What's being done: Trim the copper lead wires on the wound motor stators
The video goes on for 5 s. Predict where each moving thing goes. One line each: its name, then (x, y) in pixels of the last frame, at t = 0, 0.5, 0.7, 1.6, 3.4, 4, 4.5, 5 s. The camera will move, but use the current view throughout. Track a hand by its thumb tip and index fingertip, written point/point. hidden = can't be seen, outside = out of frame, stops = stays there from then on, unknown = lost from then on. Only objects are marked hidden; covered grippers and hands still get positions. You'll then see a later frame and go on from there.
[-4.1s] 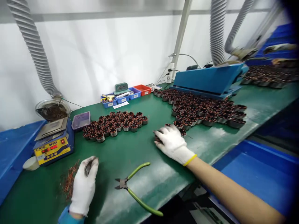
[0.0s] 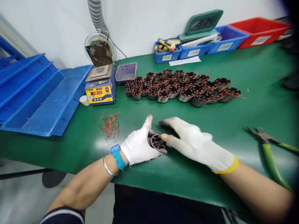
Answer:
copper-wound motor stator: (158, 142) (160, 145) (160, 145) (161, 146) (166, 147) (177, 153) (171, 144) (170, 152)
left hand: (165, 152)/(149, 115) (167, 156)/(158, 120) (167, 157)/(160, 123) (172, 153)/(170, 139) (164, 132)/(162, 134) (183, 183)/(165, 167) (177, 163)/(173, 142) (181, 162)/(175, 150)
right hand: (162, 133)/(161, 130) (174, 142)/(177, 148) (181, 136)/(179, 128) (173, 146)/(179, 155) (175, 148)/(181, 156) (191, 150)/(185, 155) (186, 148)/(185, 154) (180, 153)/(182, 160)

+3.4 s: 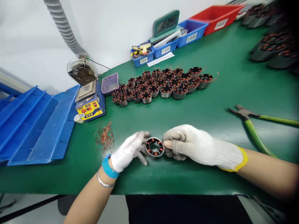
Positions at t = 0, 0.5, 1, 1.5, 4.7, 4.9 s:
green-handled cutting pliers: (250, 118) (250, 118) (250, 118) (250, 118) (179, 150) (170, 148)
copper-wound motor stator: (155, 147) (160, 152) (154, 144) (157, 152) (144, 139) (144, 140)
left hand: (147, 135)/(151, 135) (170, 180)/(150, 168) (161, 162)/(155, 142) (167, 160)/(160, 149) (147, 139)/(148, 139) (147, 139)/(147, 140)
right hand: (160, 147)/(170, 153) (166, 147)/(170, 152) (162, 147)/(170, 151) (159, 152)/(169, 158) (174, 164)/(165, 143) (160, 163)/(155, 144)

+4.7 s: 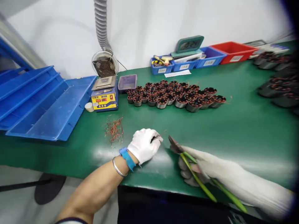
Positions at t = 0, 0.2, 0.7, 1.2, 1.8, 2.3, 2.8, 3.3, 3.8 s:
green-handled cutting pliers: (186, 156) (179, 152) (174, 149) (170, 150) (171, 148) (173, 148) (229, 137) stops
copper-wound motor stator: (154, 139) (154, 139) (154, 140) (148, 143) (223, 131) hidden hidden hidden hidden
copper-wound motor stator: (162, 103) (162, 103) (162, 103) (162, 103) (162, 103) (161, 102) (155, 147) (150, 143) (152, 143)
left hand: (159, 139)/(158, 139) (159, 139)/(158, 140) (159, 140)/(156, 141) (142, 117)/(142, 116) (145, 117)/(138, 111) (165, 105)/(162, 100) (154, 152)/(157, 136) (160, 149)/(144, 121) (162, 149)/(139, 118)
right hand: (191, 163)/(174, 146) (177, 159)/(165, 146) (173, 159)/(163, 149) (173, 158)/(171, 146) (217, 130)/(218, 123) (190, 179)/(178, 165) (197, 156)/(192, 139) (165, 136)/(168, 140) (149, 135)/(150, 137)

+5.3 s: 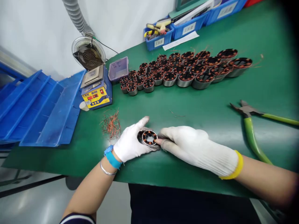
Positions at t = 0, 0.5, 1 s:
copper-wound motor stator: (149, 138) (152, 142) (155, 142)
left hand: (157, 149)/(148, 118) (156, 145)/(159, 137) (156, 143)/(156, 140)
right hand: (158, 139)/(164, 143) (166, 136)/(178, 144) (168, 139)/(162, 120)

